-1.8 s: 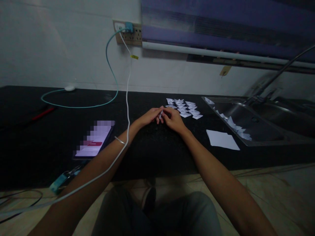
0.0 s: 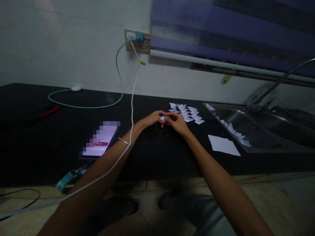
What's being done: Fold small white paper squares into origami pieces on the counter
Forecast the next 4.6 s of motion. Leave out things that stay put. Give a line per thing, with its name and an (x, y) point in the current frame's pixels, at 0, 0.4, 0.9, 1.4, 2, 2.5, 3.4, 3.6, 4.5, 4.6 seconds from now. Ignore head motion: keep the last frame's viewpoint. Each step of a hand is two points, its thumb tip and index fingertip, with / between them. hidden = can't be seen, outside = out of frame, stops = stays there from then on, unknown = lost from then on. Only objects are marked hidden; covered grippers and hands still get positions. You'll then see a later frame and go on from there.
small white folded origami piece: (162, 119) (168, 117) (168, 118) (166, 120) (163, 112) (165, 112) (167, 117) (167, 117) (173, 113) (177, 110)
left hand: (165, 123)/(169, 117) (171, 118)/(169, 124) (170, 116)/(168, 123) (169, 117)/(165, 121) (162, 106)/(161, 110) (167, 109)/(166, 117) (171, 114)/(169, 123) (170, 112)/(169, 123) unknown
right hand: (165, 119)/(164, 117) (169, 115)/(169, 115) (168, 114)/(168, 117) (167, 117)/(167, 118) (167, 117)/(167, 118) (167, 118)/(168, 119) (169, 114)/(169, 116) (168, 116)/(170, 116) (172, 116)/(173, 114) (176, 113)/(177, 112)

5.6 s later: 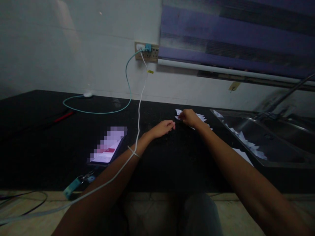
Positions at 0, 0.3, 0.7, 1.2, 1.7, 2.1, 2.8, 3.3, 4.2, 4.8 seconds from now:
white paper square: (243, 155) (243, 155) (243, 155) (234, 156) (233, 156) (233, 156) (171, 129) (172, 124) stops

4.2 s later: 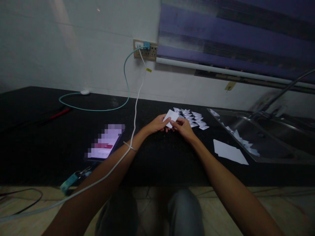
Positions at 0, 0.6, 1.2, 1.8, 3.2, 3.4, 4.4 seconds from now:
left hand: (172, 119)/(172, 122) (173, 119)/(172, 122) (170, 119)/(166, 126) (170, 119)/(166, 126) (166, 120)/(167, 118) (165, 120)/(167, 117) unknown

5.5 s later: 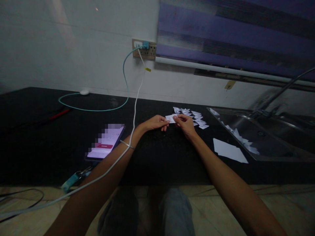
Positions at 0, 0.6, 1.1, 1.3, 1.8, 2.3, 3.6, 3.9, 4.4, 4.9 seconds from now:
white paper square: (171, 119) (169, 119) (170, 119) (170, 119) (169, 120) (169, 120) (170, 126) (168, 124) (168, 125) (171, 123)
right hand: (173, 117)/(176, 121) (172, 117)/(173, 125) (171, 120)/(174, 125) (170, 120)/(173, 125) (173, 119)/(171, 120) (173, 121)/(171, 120) (170, 122)/(170, 124) (171, 121)/(170, 125) (170, 122)/(170, 124) (167, 127)/(168, 120)

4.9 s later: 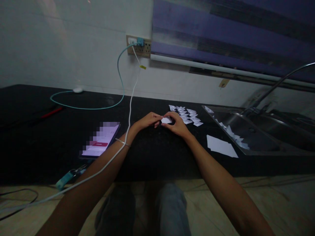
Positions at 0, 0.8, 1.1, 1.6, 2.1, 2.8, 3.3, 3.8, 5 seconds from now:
right hand: (162, 124)/(163, 118) (168, 116)/(167, 119) (164, 123)/(164, 119) (166, 119)/(166, 121) stops

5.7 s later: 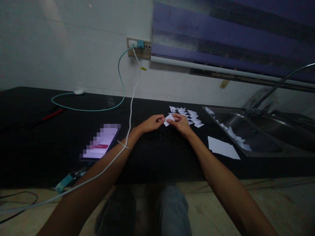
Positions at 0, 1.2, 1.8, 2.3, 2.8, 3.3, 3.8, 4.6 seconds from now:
right hand: (166, 121)/(168, 118) (166, 124)/(163, 115) (169, 117)/(169, 117) (168, 118)/(168, 118) (166, 122)/(163, 122) (165, 122)/(162, 122) (165, 119)/(165, 119) (164, 121)/(165, 122)

